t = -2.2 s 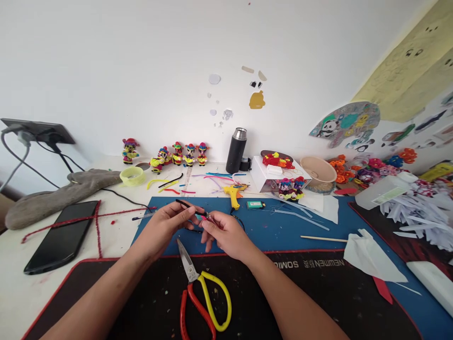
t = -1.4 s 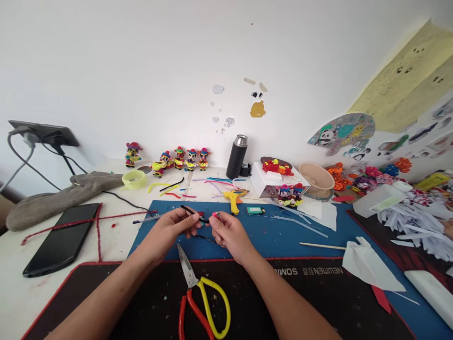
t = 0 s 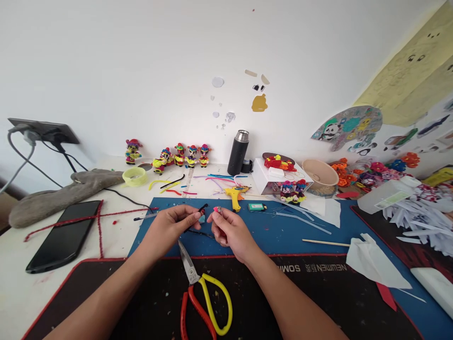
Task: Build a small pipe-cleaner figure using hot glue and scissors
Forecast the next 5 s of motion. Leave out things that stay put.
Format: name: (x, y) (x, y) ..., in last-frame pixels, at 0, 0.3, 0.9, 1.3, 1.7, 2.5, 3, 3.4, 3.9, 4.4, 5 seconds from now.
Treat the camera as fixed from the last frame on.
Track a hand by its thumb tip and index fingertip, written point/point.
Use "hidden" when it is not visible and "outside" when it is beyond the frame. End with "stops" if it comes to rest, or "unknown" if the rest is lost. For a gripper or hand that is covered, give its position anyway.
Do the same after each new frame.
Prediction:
black pipe cleaner: (200, 210) (201, 210) (204, 213) (205, 213) (206, 215) (205, 216) (206, 217) (207, 218) (206, 217) stops
pink lighter: (218, 212) (216, 214) (216, 221) stops
left hand: (205, 213)/(200, 219) (207, 217)/(202, 219) (209, 219)/(204, 223) (209, 219)/(204, 223) (208, 221)/(203, 225) (208, 220)/(203, 228) (208, 220)/(204, 227) (209, 222)/(205, 228) (206, 221)/(203, 228) (201, 219)/(199, 226) (201, 219)/(200, 224)
right hand: (213, 211)/(209, 221) (211, 212)/(212, 226) (206, 217)/(215, 236) (204, 220)/(217, 237) (205, 223)/(215, 239) (205, 224)/(215, 239) (204, 225)/(212, 240) (203, 225)/(213, 239) (204, 225)/(215, 238) stops

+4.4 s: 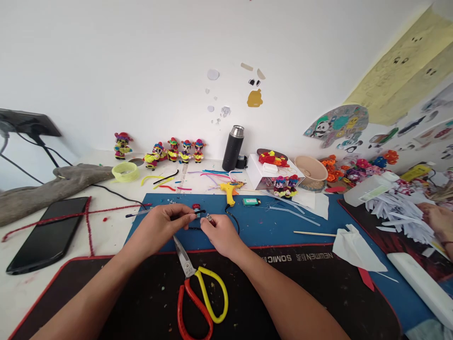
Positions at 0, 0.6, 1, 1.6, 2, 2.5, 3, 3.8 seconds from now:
left hand: (197, 214)/(194, 221) (197, 214)/(195, 219) (194, 212)/(195, 217) (193, 211)/(195, 215) (195, 212)/(196, 216) (194, 211)/(197, 215) (193, 208)/(192, 212) (197, 212)/(194, 210)

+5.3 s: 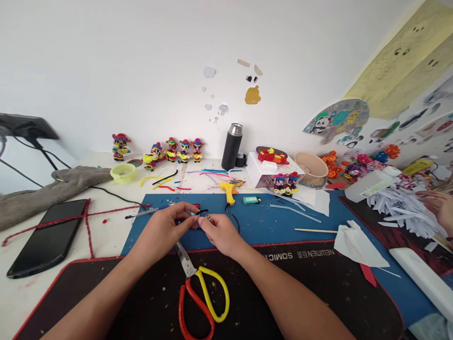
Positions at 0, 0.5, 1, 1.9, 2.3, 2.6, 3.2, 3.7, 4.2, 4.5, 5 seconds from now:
black pipe cleaner: (200, 212) (201, 212) (203, 214) (203, 215) (202, 214) (199, 211) (197, 209) (193, 205) (198, 213) (200, 217) (200, 219)
pink lighter: (210, 218) (210, 220) (210, 220) (209, 220) (209, 220) (208, 221) (208, 217) (212, 213) (220, 206) stops
left hand: (199, 215)/(198, 214) (199, 214)/(198, 215) (199, 217)/(200, 216) (200, 217)/(201, 217) (199, 217)/(200, 216) (196, 215)/(198, 213) (193, 212)/(197, 210) (194, 206)/(193, 208) (200, 213)/(198, 214) (201, 217)/(200, 216) (202, 217)/(201, 217)
right hand: (197, 217)/(209, 231) (197, 219)/(208, 234) (197, 219)/(206, 233) (198, 221)/(203, 234) (197, 221)/(202, 233) (194, 222)/(208, 234) (197, 216)/(209, 233) (201, 211)/(213, 223) (209, 204)/(205, 208) (207, 207)/(209, 213) (207, 207)/(210, 214)

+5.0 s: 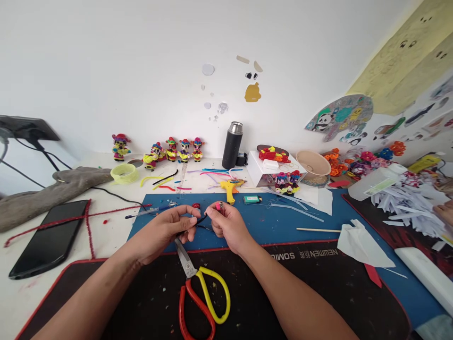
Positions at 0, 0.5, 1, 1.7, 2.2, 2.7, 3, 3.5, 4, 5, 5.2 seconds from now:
black pipe cleaner: (200, 219) (201, 213) (197, 206) (200, 209) (201, 213) (202, 215) (202, 216) (198, 208) (199, 211) (200, 212) (199, 214)
pink lighter: (219, 207) (220, 204) (213, 211) (209, 218) (210, 222) (209, 222) (209, 222) (210, 217) (219, 204) stops
left hand: (202, 217)/(201, 217) (201, 214)/(197, 221) (198, 208)/(193, 215) (200, 211)/(195, 219) (201, 213)/(197, 222) (202, 214)/(198, 222) (202, 215)/(198, 223) (197, 210)/(194, 215) (195, 212)/(196, 214) stops
right hand: (207, 207)/(210, 214) (209, 203)/(211, 211) (205, 208)/(206, 224) (198, 216)/(209, 232) (198, 221)/(199, 236) (199, 224)/(196, 235) (199, 223)/(196, 236) (197, 219)/(207, 229) (210, 204)/(211, 212) (207, 205)/(209, 211) (205, 208)/(209, 213)

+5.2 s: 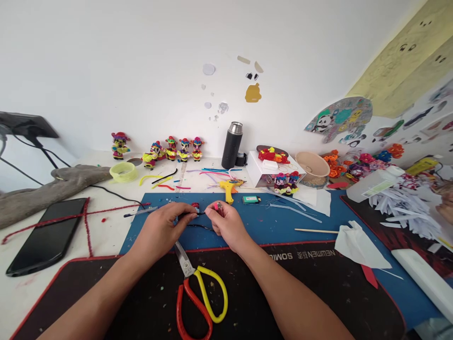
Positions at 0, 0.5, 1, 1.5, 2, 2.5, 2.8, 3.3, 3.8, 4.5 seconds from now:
black pipe cleaner: (198, 213) (191, 204) (188, 203) (189, 203) (188, 203) (187, 202) (189, 203) (188, 203) (177, 196) (177, 199)
pink lighter: (219, 207) (220, 205) (217, 206) (216, 208) (215, 208) (215, 207) (214, 208) (215, 208) (206, 220) (262, 217)
left hand: (197, 212)/(197, 213) (197, 208)/(195, 206) (200, 208)/(195, 216) (202, 209)/(196, 216) (200, 207)/(194, 214) (200, 208)/(194, 215) (200, 209)/(195, 216) (200, 209)/(194, 216) (189, 199)/(186, 207) (191, 202)/(183, 210)
right hand: (204, 207)/(208, 212) (206, 206)/(209, 212) (205, 207)/(206, 212) (202, 208)/(207, 216) (202, 208)/(208, 217) (203, 207)/(209, 217) (202, 207)/(209, 217) (203, 208)/(208, 216) (192, 220)/(192, 226) (251, 211)/(249, 217)

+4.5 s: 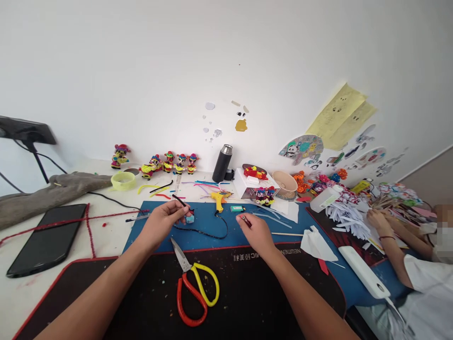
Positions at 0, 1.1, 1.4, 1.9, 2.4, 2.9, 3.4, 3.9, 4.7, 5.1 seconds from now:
red and yellow handled scissors: (190, 274) (191, 275) (196, 278) (213, 272) (213, 247) (207, 238) (199, 228) (207, 232) (203, 236) (203, 237)
black pipe cleaner: (183, 204) (181, 203) (181, 204) (183, 205) (185, 207) (185, 205) (174, 197) (173, 195) (181, 199) (181, 200)
left hand: (195, 206)/(186, 214) (192, 206)/(185, 214) (191, 206)/(185, 214) (194, 208)/(185, 214) (194, 211)/(188, 213) (193, 210)/(187, 213) (185, 201)/(178, 207) (184, 199)/(177, 207) (192, 204)/(185, 211) (192, 204)/(185, 212)
right hand: (238, 216)/(236, 222) (195, 300)/(190, 281) (203, 306)/(195, 285) (213, 281)/(209, 274) (210, 264)/(206, 246) (209, 238)/(201, 236) (204, 221)/(187, 226) (212, 220)/(192, 228) (197, 229)/(191, 238) (196, 229)/(191, 238)

